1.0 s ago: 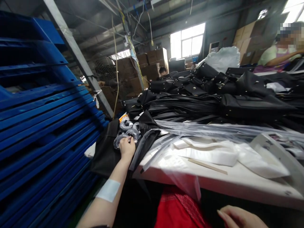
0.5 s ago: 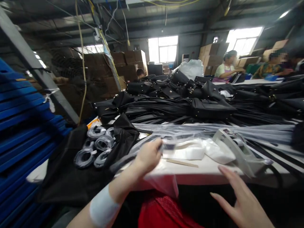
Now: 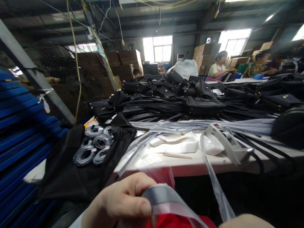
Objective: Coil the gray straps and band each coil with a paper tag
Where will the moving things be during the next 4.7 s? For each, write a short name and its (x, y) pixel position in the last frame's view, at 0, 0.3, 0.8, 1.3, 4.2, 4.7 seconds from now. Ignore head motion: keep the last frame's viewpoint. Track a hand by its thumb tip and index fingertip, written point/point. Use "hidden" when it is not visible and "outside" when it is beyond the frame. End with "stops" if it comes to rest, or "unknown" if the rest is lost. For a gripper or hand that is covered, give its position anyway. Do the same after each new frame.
gray plastic-sleeved strap: (173, 203) (196, 186) (184, 178) (201, 199) (184, 168) (185, 178)
left hand: (154, 211)/outside (151, 154)/(154, 165) (159, 157)/(161, 164) (175, 218)/(166, 223) (189, 179)/(178, 168) (179, 154)/(193, 183)
right hand: (212, 227)/outside (235, 227)/(238, 227) (209, 201)/(202, 177) (232, 186)/(220, 175) (236, 222)/outside (213, 176)/(203, 179)

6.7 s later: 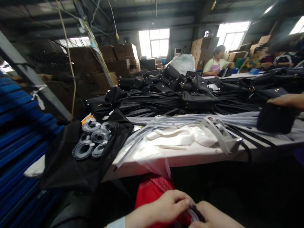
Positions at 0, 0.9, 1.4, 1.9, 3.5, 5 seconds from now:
gray plastic-sleeved strap: (190, 215) (179, 217) (184, 222) (183, 224) (188, 220) (183, 188)
paper tag strip: (172, 148) (161, 156) (181, 215) (180, 219) (170, 203) (178, 170)
left hand: (190, 201)/(195, 205) (182, 194)/(187, 201) (186, 198)/(190, 206) (187, 200)/(190, 207) (192, 213)/(189, 208) (187, 176)/(189, 181)
right hand: outside/(192, 227) (181, 160)/(183, 165) (201, 220)/(210, 227) (194, 221)/outside (188, 208)/(192, 213) (196, 195)/(184, 178)

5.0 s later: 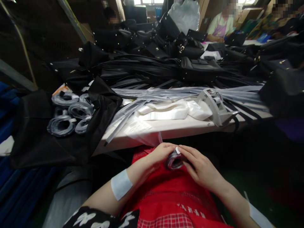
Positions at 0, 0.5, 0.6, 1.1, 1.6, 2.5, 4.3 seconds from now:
gray plastic-sleeved strap: (175, 160) (172, 156) (173, 155) (177, 155) (178, 143) (176, 143) (180, 147)
paper tag strip: (177, 151) (170, 152) (169, 153) (174, 152) (178, 141) (173, 139) (181, 138)
left hand: (179, 150)/(181, 153) (173, 150)/(174, 151) (171, 150)/(173, 151) (175, 149)/(177, 151) (181, 138)/(180, 136) (176, 136)/(180, 134) (180, 137)/(182, 135)
right hand: (186, 164)/(177, 151) (233, 106)/(231, 105) (233, 106)/(232, 110) (241, 107)/(236, 110) (218, 131)/(218, 135) (179, 148)/(178, 148) (238, 123)/(239, 125)

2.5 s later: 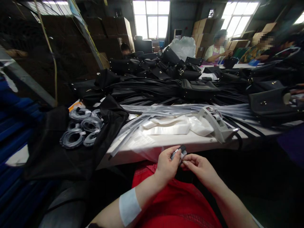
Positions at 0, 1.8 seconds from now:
paper tag strip: (177, 153) (184, 152)
right hand: (182, 162)/(182, 163) (241, 139)/(242, 141)

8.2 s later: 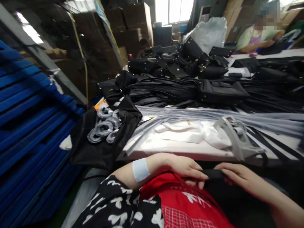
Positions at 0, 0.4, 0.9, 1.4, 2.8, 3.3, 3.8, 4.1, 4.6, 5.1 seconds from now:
black strap with clear sleeve: (213, 174) (193, 168) (187, 180) (169, 200) (219, 134) (238, 149) (250, 165) (224, 160) (183, 161) (174, 165)
left hand: (209, 183)/(200, 194) (189, 175)/(184, 188) (187, 187)/(179, 205) (153, 194)/(139, 199) (156, 125)/(152, 135) (163, 135)/(159, 144) (180, 137)/(173, 148) (173, 142)/(170, 153) (144, 160)/(141, 169) (132, 166)/(129, 167)
right hand: (222, 171)/(222, 177) (219, 158)/(213, 162) (199, 171)/(185, 165) (198, 213)/(190, 220) (300, 142)/(290, 142) outside outside (299, 209)/(277, 187) (227, 171)/(226, 170) (222, 170)/(220, 170)

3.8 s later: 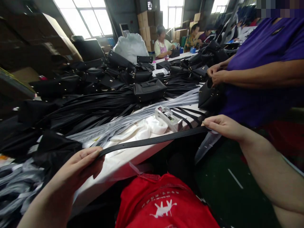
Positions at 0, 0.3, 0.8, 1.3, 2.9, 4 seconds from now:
black strap with clear sleeve: (154, 140) (145, 146) (126, 166) (121, 176) (147, 107) (162, 117)
left hand: (98, 151)/(97, 165) (87, 161)/(91, 174) (71, 201)/(76, 213) (56, 222)/(58, 226) (73, 140)/(69, 140) (109, 145)/(113, 148)
right hand: (203, 124)/(204, 133) (190, 148)/(185, 141) (163, 149)/(165, 148) (161, 151)/(163, 150) unknown

